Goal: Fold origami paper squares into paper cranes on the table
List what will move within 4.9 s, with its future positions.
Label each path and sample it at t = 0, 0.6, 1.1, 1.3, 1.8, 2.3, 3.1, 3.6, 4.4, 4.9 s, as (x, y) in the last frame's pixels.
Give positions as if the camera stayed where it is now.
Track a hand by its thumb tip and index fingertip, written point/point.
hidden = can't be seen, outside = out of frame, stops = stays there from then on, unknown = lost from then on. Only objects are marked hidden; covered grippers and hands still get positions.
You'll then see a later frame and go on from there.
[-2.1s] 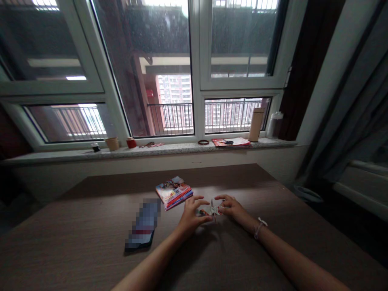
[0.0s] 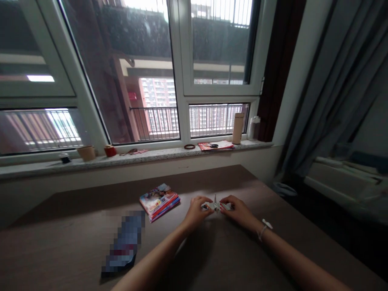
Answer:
folded paper crane: (216, 207) (233, 204) stops
colorful printed paper square: (158, 199) (158, 199) (158, 199) (158, 199) (158, 199) (160, 200) (179, 207) (190, 214) (194, 220) (195, 227)
left hand: (212, 211)/(212, 202) (228, 206)/(229, 198) (219, 215)/(220, 204) (201, 215)/(203, 208) (176, 211)/(174, 203) (172, 210)/(172, 201) (187, 214)/(188, 217) (192, 222)/(196, 216) (198, 226)/(194, 210) (197, 229)/(194, 216)
right hand: (221, 209)/(220, 204) (237, 208)/(236, 203) (242, 198)/(241, 188) (228, 202)/(222, 193) (204, 221)/(198, 214) (204, 221)/(199, 214) (208, 216)/(202, 204) (206, 219)/(203, 221) (203, 225)/(198, 211) (205, 221)/(200, 214)

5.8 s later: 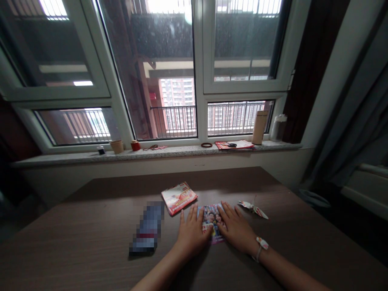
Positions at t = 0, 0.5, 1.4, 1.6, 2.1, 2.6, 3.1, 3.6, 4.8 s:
colorful printed paper square: (211, 224) (212, 222) (212, 223) (212, 221) (212, 219) stops
left hand: (211, 225)/(203, 209) (212, 227)/(212, 213) (209, 227)/(215, 218) (215, 241)/(216, 218) (212, 233)/(214, 221) (208, 221)/(210, 209) (208, 223)/(210, 221) (207, 222)/(210, 219) (208, 219)/(210, 215)
right hand: (217, 223)/(217, 208) (218, 226)/(211, 213) (221, 228)/(216, 222) (220, 240)/(215, 220) (221, 231)/(216, 222) (223, 217)/(223, 218) (222, 216)/(219, 218) (220, 220)/(216, 214) (219, 222)/(216, 212)

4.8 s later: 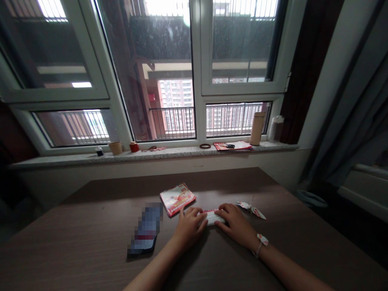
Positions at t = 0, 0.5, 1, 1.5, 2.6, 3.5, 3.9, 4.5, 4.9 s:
left hand: (206, 221)/(209, 216) (206, 222)/(209, 216) (206, 222)/(208, 215) (206, 222)/(208, 215) (207, 222)/(209, 216) (209, 229)/(214, 223) (209, 229)/(211, 220) stops
right hand: (217, 223)/(214, 213) (218, 223)/(216, 213) (218, 223)/(216, 213) (218, 224)/(216, 213) (220, 219)/(217, 217) (221, 217)/(214, 210) stops

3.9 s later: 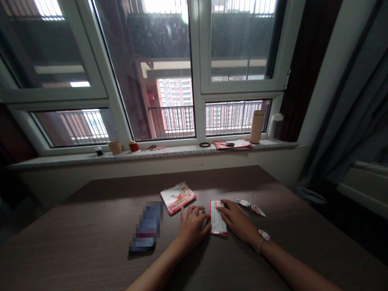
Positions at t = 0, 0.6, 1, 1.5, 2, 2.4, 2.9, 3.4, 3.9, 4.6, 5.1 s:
colorful printed paper square: (219, 217) (218, 218) (219, 217) (218, 220) (217, 223) (217, 223) (219, 225) stops
left hand: (209, 227)/(211, 218) (209, 226)/(211, 217) (209, 225)/(211, 217) (209, 225)/(210, 223) (206, 222)/(207, 212) (207, 222)/(207, 213) (206, 220)/(205, 208) (206, 221)/(205, 212) (206, 221)/(204, 211) (207, 222)/(207, 213) (207, 221)/(207, 212)
right hand: (222, 214)/(216, 208) (222, 215)/(215, 208) (221, 214)/(216, 208) (220, 216)/(214, 211) (220, 218)/(213, 212) (219, 218)/(212, 212) (223, 220)/(212, 215) (225, 221)/(213, 215) stops

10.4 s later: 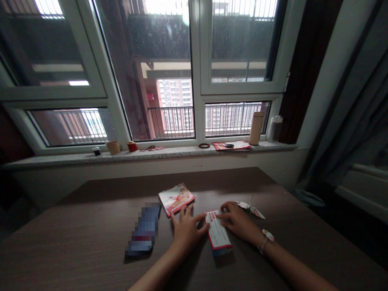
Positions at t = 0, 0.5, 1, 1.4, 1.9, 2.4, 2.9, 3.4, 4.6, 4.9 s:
colorful printed paper square: (218, 230) (215, 225) stops
right hand: (221, 222)/(216, 217) (221, 218)/(216, 212) (219, 216)/(214, 215) (220, 222)/(214, 216) (222, 230)/(215, 216) (224, 236)/(215, 216) (226, 240)/(216, 215) (227, 248)/(217, 215) (220, 217)/(218, 216) (219, 217)/(215, 212)

